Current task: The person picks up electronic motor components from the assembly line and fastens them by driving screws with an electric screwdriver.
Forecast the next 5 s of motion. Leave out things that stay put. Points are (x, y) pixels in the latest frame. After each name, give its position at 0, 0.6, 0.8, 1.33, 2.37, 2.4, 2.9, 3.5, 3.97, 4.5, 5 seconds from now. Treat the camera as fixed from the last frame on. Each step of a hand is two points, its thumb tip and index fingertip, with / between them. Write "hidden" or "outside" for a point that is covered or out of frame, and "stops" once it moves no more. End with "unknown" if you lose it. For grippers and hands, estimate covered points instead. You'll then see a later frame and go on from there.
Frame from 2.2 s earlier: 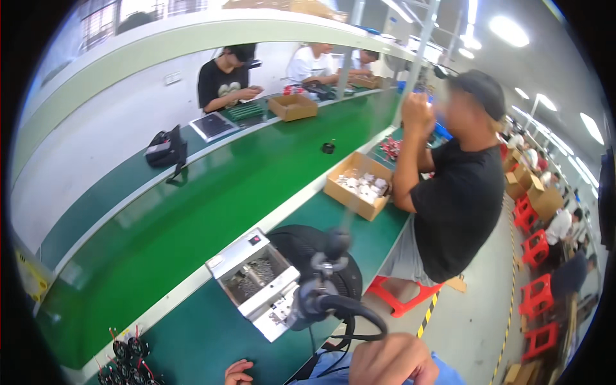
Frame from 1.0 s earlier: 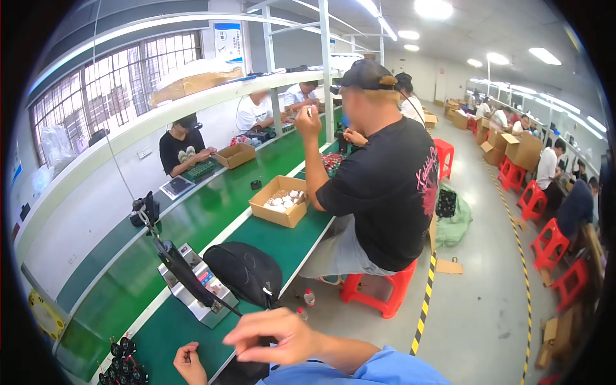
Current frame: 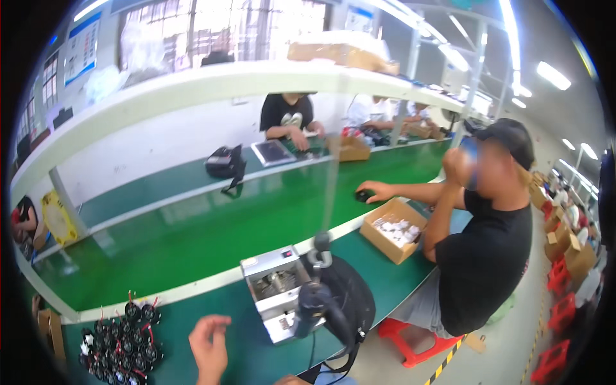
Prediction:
round black motor component with red wires: (149, 314) (149, 314) (149, 314) (149, 314) hidden hidden (133, 297) (104, 318) stops
left hand: (219, 328)/(224, 324) (222, 288)/(217, 274) (224, 296)/(221, 283) (235, 294)/(230, 280) (163, 302)/(140, 290) (162, 302)/(139, 290) (150, 297)/(136, 290) (117, 295)/(115, 300) (115, 292)/(108, 281) (226, 290)/(226, 277) (236, 310)/(233, 289)
right hand: outside outside/(240, 381) outside (259, 378)/(255, 376) (254, 374)/(251, 372) (254, 374)/(251, 372) (253, 375)/(249, 372) (249, 378)/(246, 376) (240, 382)/(238, 380) outside outside/(310, 372)

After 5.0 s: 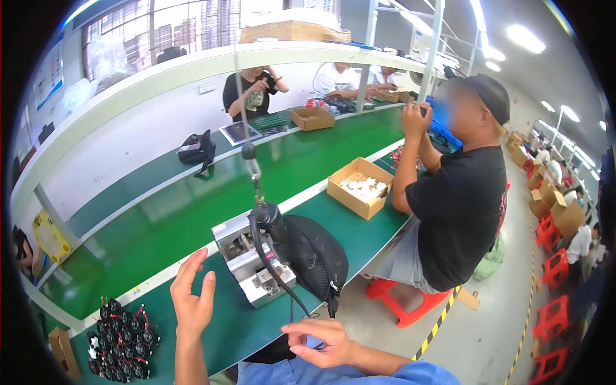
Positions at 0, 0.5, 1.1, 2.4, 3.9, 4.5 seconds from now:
black electric screwdriver: (272, 231) (272, 231) (281, 220) hidden hidden hidden
left hand: (210, 275)/(205, 254) (209, 267)/(196, 246) (218, 291)/(215, 276) (230, 284)/(231, 282) (228, 272)/(230, 274) (233, 277)/(233, 277)
right hand: (292, 349)/(282, 327) (286, 304)/(310, 263) (288, 261)/(296, 235) (310, 247)/(307, 227) (315, 294)/(286, 267) (283, 257)/(272, 243)

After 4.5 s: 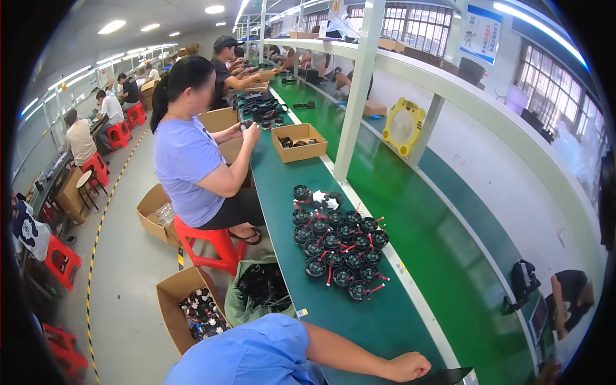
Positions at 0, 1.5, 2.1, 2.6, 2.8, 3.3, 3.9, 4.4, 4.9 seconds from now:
left hand: (417, 375)/(417, 375) (403, 358)/(405, 366) (401, 354)/(400, 362) (399, 356)/(397, 364) (401, 356)/(400, 365) (407, 373)/(407, 376) stops

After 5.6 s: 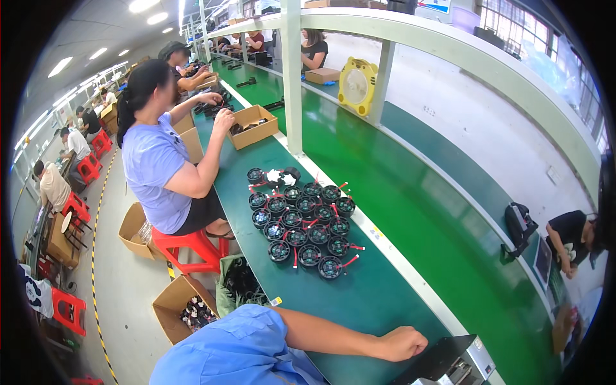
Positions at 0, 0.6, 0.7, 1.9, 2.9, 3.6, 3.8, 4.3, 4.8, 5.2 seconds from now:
left hand: (412, 348)/(411, 352) (406, 351)/(405, 351) (405, 347)/(405, 349) (394, 332)/(391, 342) (396, 333)/(394, 343) (394, 331)/(393, 341) (395, 331)/(393, 341) (404, 329)/(404, 338) outside/(540, 262) outside/(578, 301)

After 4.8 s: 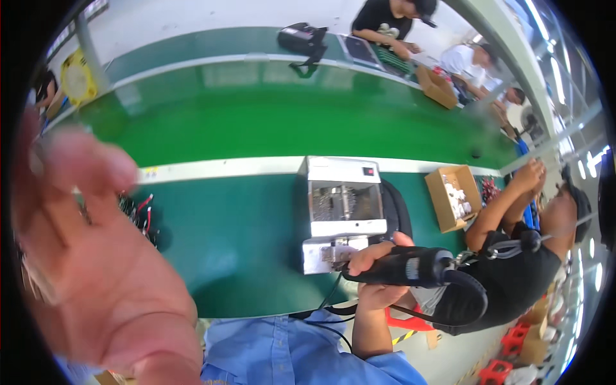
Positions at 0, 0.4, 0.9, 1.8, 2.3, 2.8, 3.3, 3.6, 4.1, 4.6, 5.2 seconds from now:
black electric screwdriver: (404, 268) (402, 270) (401, 269) (388, 264) (385, 265) (383, 269) (393, 271) stops
right hand: (407, 295)/(400, 229) (410, 298)/(401, 232) (398, 296)/(391, 232) (380, 292)/(379, 233) (379, 294)/(377, 234) (376, 294)/(376, 235) (385, 302)/(383, 238) (383, 296)/(378, 238) (383, 296)/(377, 237) unknown

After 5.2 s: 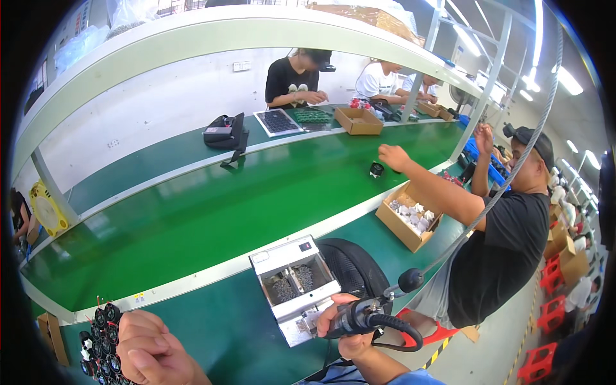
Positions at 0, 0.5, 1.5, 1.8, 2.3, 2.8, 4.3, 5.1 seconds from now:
left hand: (135, 350)/(161, 349) (120, 342)/(128, 319) (135, 335)/(115, 308) (135, 334)/(119, 309) (136, 334)/(127, 311) unknown

